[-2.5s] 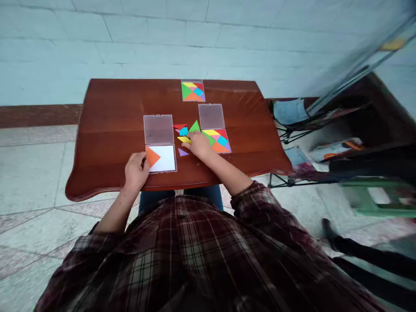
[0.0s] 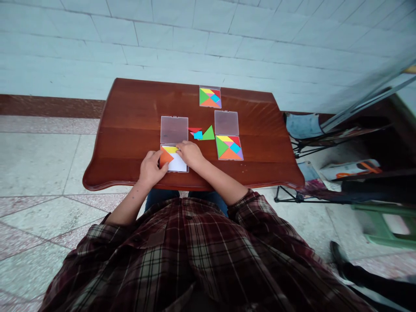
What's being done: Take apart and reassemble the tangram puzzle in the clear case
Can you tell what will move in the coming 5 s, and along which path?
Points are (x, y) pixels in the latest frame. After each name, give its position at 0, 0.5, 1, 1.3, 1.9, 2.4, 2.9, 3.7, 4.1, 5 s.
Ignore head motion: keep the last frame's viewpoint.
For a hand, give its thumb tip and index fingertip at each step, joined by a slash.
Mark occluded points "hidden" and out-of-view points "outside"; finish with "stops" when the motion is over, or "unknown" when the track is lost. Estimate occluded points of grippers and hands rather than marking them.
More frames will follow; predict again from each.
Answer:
large green triangle piece: (209, 134) (209, 134) (209, 134) (209, 134) (205, 140) (207, 147) (204, 153) (176, 166) stops
left hand: (166, 163)/(163, 153) (166, 162)/(164, 154) (165, 161)/(164, 154) (165, 160)/(163, 154) (162, 159)/(163, 155) stops
right hand: (177, 151)/(177, 150) (178, 149)/(176, 148) (206, 150)/(202, 149) (211, 145)/(207, 142) (207, 144)/(205, 136) (212, 149)/(202, 143) (207, 162)/(203, 149) (179, 174)/(177, 164) (180, 172)/(177, 164) (179, 155)/(180, 158)

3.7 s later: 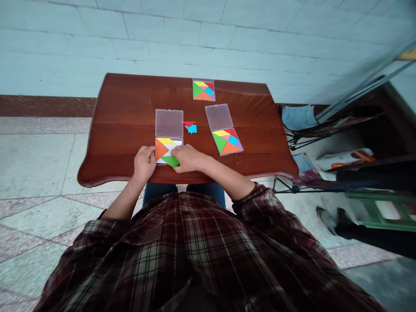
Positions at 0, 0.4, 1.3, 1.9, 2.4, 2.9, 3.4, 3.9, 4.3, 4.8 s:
right hand: (175, 169)/(173, 159) (175, 167)/(173, 159) (174, 150)/(175, 153) (175, 162)/(174, 153) (177, 158)/(175, 154) (179, 161)/(174, 161) (202, 154)/(197, 151) (188, 151)/(189, 149) (191, 150)/(193, 148) (186, 127)/(186, 125)

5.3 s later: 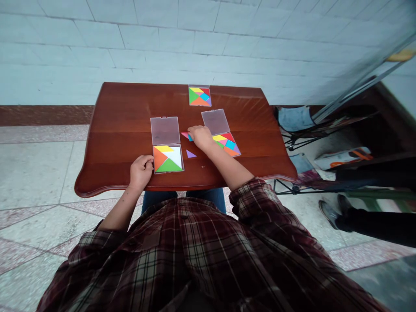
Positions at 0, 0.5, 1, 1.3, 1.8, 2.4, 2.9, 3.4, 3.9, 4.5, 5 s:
red triangle piece: (188, 130) (188, 130) (185, 134) (202, 128) (194, 143) (196, 145) (180, 147) (176, 149) (176, 149) (172, 148) (171, 147)
right hand: (189, 132)/(189, 135) (195, 130)/(190, 128) (186, 135)/(185, 131) (203, 128)/(203, 124) (198, 142)/(195, 140) (200, 145)/(199, 143) (183, 147)/(183, 145) (179, 148)/(179, 147) (181, 146)/(179, 144) (170, 153)/(171, 148) (169, 150)/(169, 145)

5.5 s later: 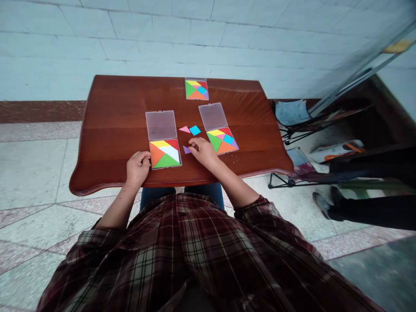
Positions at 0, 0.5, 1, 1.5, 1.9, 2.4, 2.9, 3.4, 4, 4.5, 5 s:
small purple triangle piece: (187, 150) (187, 150) (187, 151) (192, 149) (187, 149) (177, 156) stops
right hand: (191, 148)/(188, 145) (190, 152)/(190, 147) (186, 154)/(189, 151) (194, 148)/(191, 149) (190, 147)/(190, 147) (177, 152)/(175, 152) (179, 151)/(174, 152) (179, 156)/(177, 159) (193, 140)/(190, 141) (192, 134)/(195, 125) (197, 139)/(199, 132)

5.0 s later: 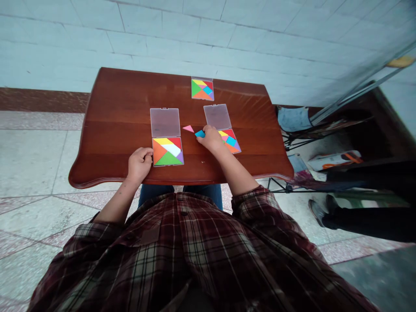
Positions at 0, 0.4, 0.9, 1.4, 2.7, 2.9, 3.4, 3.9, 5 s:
blue square piece: (200, 134) (199, 134) (198, 134) (198, 135) (174, 150) stops
right hand: (199, 139)/(202, 132) (189, 129)/(188, 126) (190, 130)/(191, 124) (197, 138)/(200, 131) (175, 150)/(172, 144) (175, 151)/(169, 150) (179, 145)/(174, 146) (179, 152)/(173, 149) (182, 146)/(176, 147)

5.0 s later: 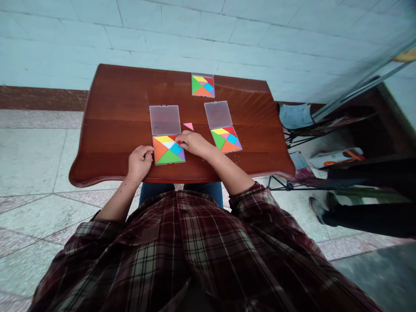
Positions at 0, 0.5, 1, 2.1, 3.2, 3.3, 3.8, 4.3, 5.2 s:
yellow parallelogram piece: (164, 139) (164, 139) (164, 139) (164, 139) (164, 139) (164, 139) (164, 139) (164, 139) (156, 130)
large green triangle piece: (169, 158) (169, 158) (169, 158) (169, 158) (169, 158) (169, 158) (169, 158) (169, 158) (160, 150)
red triangle piece: (174, 138) (174, 138) (174, 138) (174, 138) (174, 138) (174, 138) (174, 138) (174, 138) (169, 131)
small purple triangle piece: (182, 155) (182, 155) (182, 155) (182, 155) (182, 155) (182, 155) (182, 155) (182, 155) (172, 147)
blue square piece: (176, 149) (176, 149) (176, 149) (176, 149) (176, 149) (176, 149) (176, 149) (176, 149) (166, 142)
small pink triangle piece: (189, 126) (187, 125) (190, 130) (168, 145) (168, 142) (168, 142) (168, 142) (168, 142) (161, 137)
clear hinged case with white base: (166, 135) (166, 135) (166, 135) (166, 135) (166, 135) (166, 135) (166, 135) (168, 129) (163, 125)
clear hinged case with assembled tangram: (222, 127) (222, 127) (222, 127) (222, 127) (222, 127) (222, 127) (222, 127) (221, 123) (206, 128)
left hand: (148, 154)/(155, 152) (148, 153)/(154, 152) (148, 154)/(154, 152) (148, 154)/(155, 153) (147, 153)/(153, 151) (147, 153)/(153, 151) (147, 138)/(150, 136) (162, 132)/(157, 124) (176, 151)/(155, 132)
right hand: (182, 144)/(177, 145) (190, 126)/(188, 125) (188, 135)/(185, 132) (170, 140)/(165, 142) (190, 141)/(185, 141) (199, 150)/(194, 149) (199, 160)/(193, 157) (231, 147)/(242, 137) (195, 148)/(217, 132)

